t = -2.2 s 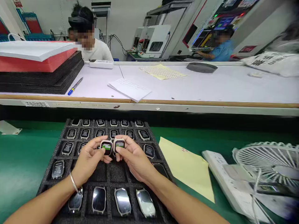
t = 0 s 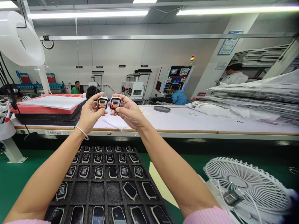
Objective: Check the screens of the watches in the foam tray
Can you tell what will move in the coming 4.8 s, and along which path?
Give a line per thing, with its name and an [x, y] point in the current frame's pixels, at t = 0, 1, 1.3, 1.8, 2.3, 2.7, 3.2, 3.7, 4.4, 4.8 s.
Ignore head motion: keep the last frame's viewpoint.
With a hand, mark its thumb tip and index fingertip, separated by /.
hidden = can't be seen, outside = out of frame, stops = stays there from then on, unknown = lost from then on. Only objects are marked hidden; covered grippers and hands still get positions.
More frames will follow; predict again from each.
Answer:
silver square smartwatch: [102, 103] [101, 158] [102, 160] [102, 161] [101, 161] [101, 162] [100, 162] [102, 163] [101, 163] [100, 165]
silver square smartwatch: [115, 103] [111, 156] [111, 158] [111, 160] [112, 161] [111, 161] [110, 161] stops
left hand: [107, 110]/[103, 93] [105, 159]/[103, 151] [104, 161]/[103, 153] [104, 162]/[103, 154] [103, 161]/[101, 156] [102, 161]/[101, 155] [104, 165]/[101, 154] [103, 164]/[102, 157] [104, 164]/[102, 158] [104, 161]/[101, 161]
right hand: [116, 110]/[114, 96] [111, 157]/[107, 150] [111, 162]/[108, 153] [111, 164]/[108, 154] [112, 164]/[109, 156] [112, 164]/[109, 155] [110, 166]/[108, 155] [110, 165]/[108, 157] [110, 165]/[108, 158] [110, 159]/[108, 159]

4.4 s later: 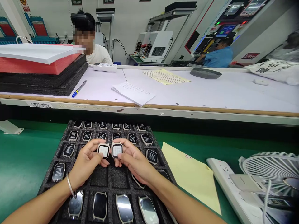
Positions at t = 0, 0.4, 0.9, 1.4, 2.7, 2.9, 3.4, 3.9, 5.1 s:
right hand: [116, 154]/[113, 143] [117, 147]/[113, 144] [116, 148]/[112, 143] [116, 149]/[112, 142] [116, 152]/[113, 142] [116, 151]/[113, 143] [117, 154]/[114, 143] [116, 149]/[113, 142] [116, 150]/[114, 142]

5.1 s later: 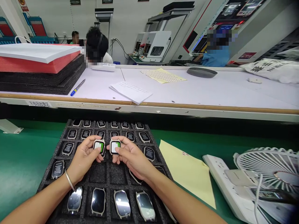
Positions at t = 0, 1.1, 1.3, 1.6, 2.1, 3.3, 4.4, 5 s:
right hand: [114, 147]/[112, 139] [116, 153]/[114, 138] [116, 144]/[114, 139] [116, 152]/[114, 137] [114, 146]/[114, 139] [113, 152]/[114, 139] stops

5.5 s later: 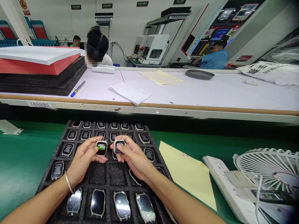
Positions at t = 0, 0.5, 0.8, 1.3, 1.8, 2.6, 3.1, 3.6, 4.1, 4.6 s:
silver square smartwatch: [101, 148] [99, 147] [96, 148] [79, 171] hidden hidden [75, 181] hidden hidden hidden
silver square smartwatch: [119, 147] [116, 146] [115, 148] [98, 173] hidden hidden [98, 174] stops
silver square smartwatch: [135, 178] [135, 178] [135, 178] [135, 178] [135, 178] [129, 166] [91, 145] [94, 150] stops
silver square smartwatch: [160, 171] [160, 171] [160, 171] [160, 171] [160, 171] [159, 181] [105, 145] [105, 153] [107, 151] [107, 151]
left hand: [100, 146]/[101, 138] [106, 155]/[101, 138] [101, 158]/[97, 141] [77, 176]/[83, 164] [124, 181]/[125, 175] [134, 176]/[129, 165] [101, 148]/[98, 137] [98, 153]/[98, 141] stops
right hand: [116, 145]/[116, 140] [119, 153]/[114, 139] [110, 159]/[110, 140] [96, 184]/[93, 166] [175, 149]/[169, 140] [155, 178]/[153, 178] [107, 145]/[103, 136] [106, 156]/[103, 145] [109, 155]/[104, 144] [109, 154]/[103, 144]

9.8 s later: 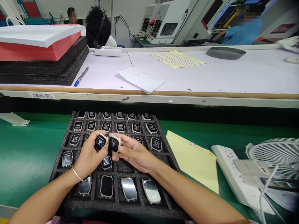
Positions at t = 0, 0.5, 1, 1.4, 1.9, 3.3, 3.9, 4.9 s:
silver square smartwatch: [100, 142] [101, 142] [101, 142] [104, 138] [106, 139] [107, 140] stops
silver square smartwatch: [114, 144] [114, 144] [114, 145] [119, 137] [121, 139] [120, 140] stops
left hand: [107, 144]/[106, 134] [106, 144]/[106, 134] [108, 144]/[107, 135] [105, 135]/[103, 127] [106, 135]/[106, 128] [112, 145]/[108, 134] [110, 142]/[110, 136] [111, 142]/[109, 135]
right hand: [119, 149]/[109, 135] [118, 147]/[109, 135] [118, 149]/[109, 136] [123, 133]/[114, 129] [125, 132]/[117, 130] [118, 147]/[116, 134] [119, 141]/[116, 135] [118, 144]/[115, 134]

